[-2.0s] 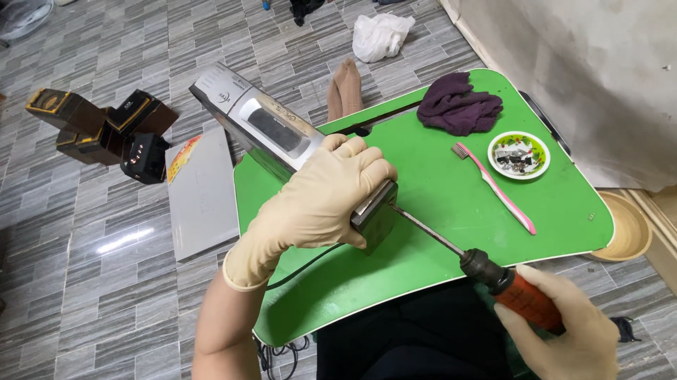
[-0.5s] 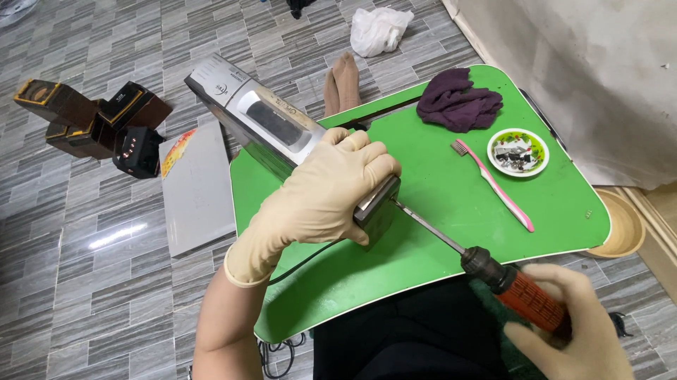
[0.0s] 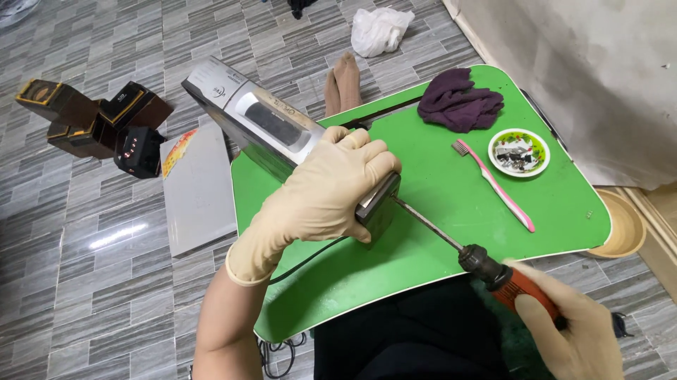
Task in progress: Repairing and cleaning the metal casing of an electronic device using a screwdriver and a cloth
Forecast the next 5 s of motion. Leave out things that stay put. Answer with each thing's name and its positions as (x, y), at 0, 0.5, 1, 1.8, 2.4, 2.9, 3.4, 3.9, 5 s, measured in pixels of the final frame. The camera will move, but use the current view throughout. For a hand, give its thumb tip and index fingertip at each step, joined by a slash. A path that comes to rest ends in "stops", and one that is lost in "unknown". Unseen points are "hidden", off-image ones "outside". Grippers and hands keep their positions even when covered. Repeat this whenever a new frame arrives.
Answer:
right hand: (523, 308)/(512, 271) (511, 318)/(528, 269) (508, 314)/(528, 268) (520, 298)/(499, 274) (524, 301)/(495, 285) (503, 312)/(522, 262) (499, 318)/(521, 273) (493, 328)/(512, 272) (500, 330)/(530, 270)

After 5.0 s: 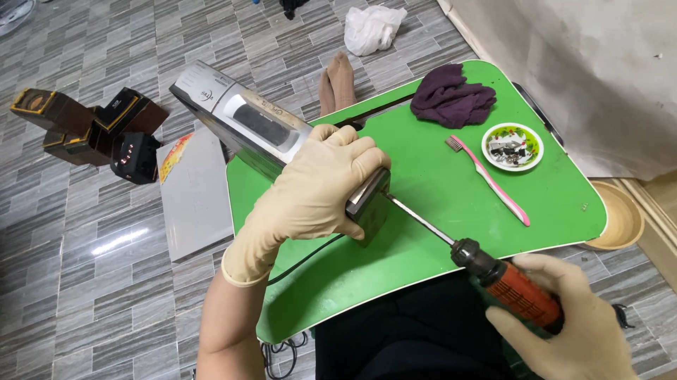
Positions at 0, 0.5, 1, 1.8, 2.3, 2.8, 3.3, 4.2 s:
metal-cased electronic device with power cord: (278, 147) (280, 146) (284, 147) (310, 137) (296, 147) (295, 154) (297, 150) (342, 116)
orange and black screwdriver: (481, 265) (464, 274) (461, 280) (430, 180) (429, 167) (443, 176) (446, 175) (453, 172)
left hand: (355, 243)/(383, 168) (356, 244)/(384, 167) (358, 245)/(389, 168) (412, 219)/(405, 150) (392, 228)/(298, 205) (389, 221)/(309, 198) (379, 224)/(317, 200) (361, 232)/(328, 195)
right hand: (498, 325)/(527, 264) (497, 289)/(460, 298) (486, 282)/(468, 316) (415, 216)/(401, 199) (411, 197)/(403, 171) (444, 202)/(457, 177) (388, 239)/(402, 132) (402, 106)/(419, 63)

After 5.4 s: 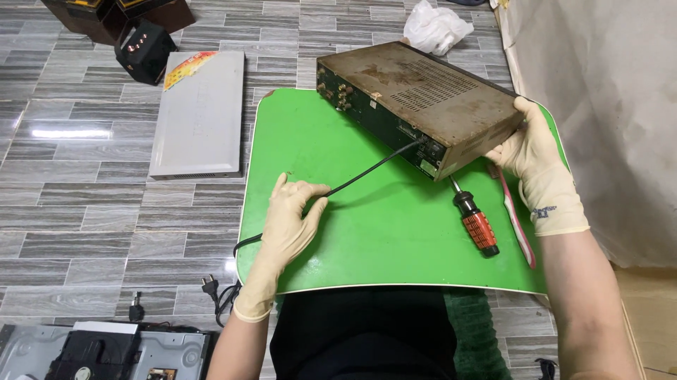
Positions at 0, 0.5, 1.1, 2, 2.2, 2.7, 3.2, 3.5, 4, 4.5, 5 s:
metal-cased electronic device with power cord: (418, 106) (415, 105) (395, 111) (356, 174) (351, 167) (322, 165) (319, 167) (318, 165) (343, 165) stops
left hand: (323, 203)/(328, 192) (294, 82)/(290, 68) (286, 86)/(296, 75) (288, 231)/(233, 205) (289, 219)/(237, 200) (256, 221)/(218, 210) (286, 274)/(221, 199) (280, 278)/(223, 206) (319, 290)/(315, 269) (423, 276)/(420, 280) (419, 274)/(425, 260)
right hand: (520, 102)/(497, 109) (516, 106)/(493, 109) (506, 98)/(483, 112) (445, 91)/(426, 107) (422, 98)/(402, 110) (385, 109)/(384, 112) (371, 118)/(383, 135) (379, 124)/(384, 136) (572, 201)/(569, 196) (534, 219)/(530, 214) (528, 213)/(524, 215)

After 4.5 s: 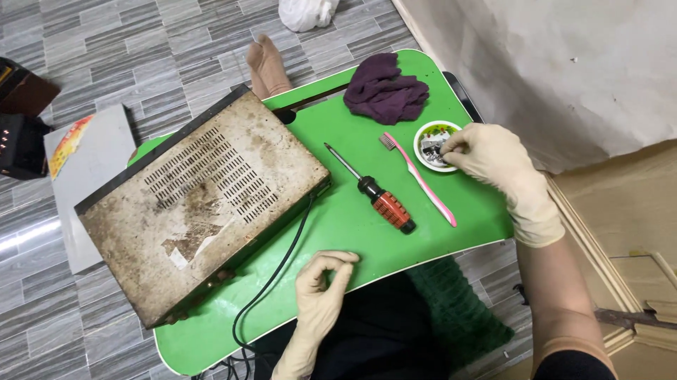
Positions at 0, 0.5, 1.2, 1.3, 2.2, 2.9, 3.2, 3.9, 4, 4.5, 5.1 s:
orange and black screwdriver: (371, 189) (371, 189) (371, 189) (371, 189) (371, 189) (371, 189) (368, 194) (410, 282) (409, 282) (407, 280) (404, 276)
small metal screw: hidden hidden (456, 157) (450, 166) (480, 183) (370, 277) (356, 263) (330, 237) (330, 236) (334, 234) (335, 224)
left hand: (351, 268)/(348, 274) (349, 267)/(348, 251) (347, 264)/(346, 251) (346, 262)/(348, 250) (370, 272)/(375, 262) (362, 281)/(368, 270) (338, 253)/(344, 244) (320, 239)/(327, 232) (320, 238)/(328, 231) (323, 235)/(331, 229) (326, 234)/(334, 218)
right hand: (451, 160)/(449, 155) (444, 156)/(443, 158) (463, 162)/(457, 153) (461, 169)/(459, 163) (482, 186)/(484, 192) (372, 286)/(385, 261) (365, 229)/(381, 191) (421, 311)/(412, 268) (422, 311)/(413, 268) (419, 308)/(410, 265) (413, 307)/(407, 262)

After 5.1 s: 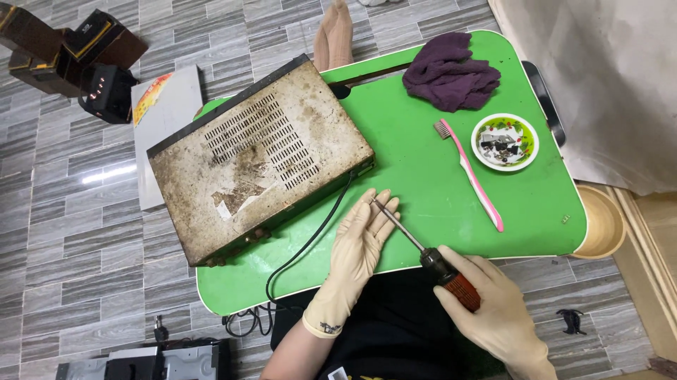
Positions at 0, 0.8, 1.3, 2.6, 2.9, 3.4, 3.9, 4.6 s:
orange and black screwdriver: (437, 264) (426, 236) (425, 235) (429, 232) (436, 226) (437, 225) (426, 232) (430, 228)
small metal screw: (373, 199) (375, 171) stops
left hand: (363, 208)/(373, 193) (288, 166)/(284, 136) (296, 111)/(276, 81) (300, 108)/(282, 73) (300, 111)/(282, 76) stops
right hand: (441, 296)/(442, 250) (426, 265)/(436, 226) (425, 262)/(433, 224) (430, 276)/(437, 235) (445, 257)/(472, 231) (448, 261)/(466, 234) (427, 277)/(449, 241) (439, 264)/(460, 240)

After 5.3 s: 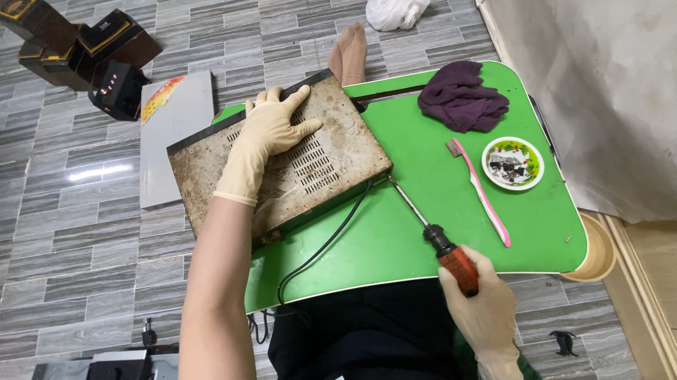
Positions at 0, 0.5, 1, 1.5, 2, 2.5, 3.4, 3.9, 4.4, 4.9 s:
left hand: (324, 122)/(308, 86) (323, 121)/(307, 86) (323, 120)/(307, 85) (322, 119)/(306, 85) (359, 198)/(367, 149) (355, 195)/(368, 150) (348, 188)/(370, 153) stops
right hand: (442, 274)/(461, 249) (449, 276)/(466, 251) (446, 280)/(467, 248) (467, 266)/(459, 245) (464, 270)/(480, 242) (449, 276)/(463, 253) (447, 266)/(452, 247) (440, 277)/(456, 250) (440, 283)/(460, 247) (467, 263)/(446, 287)

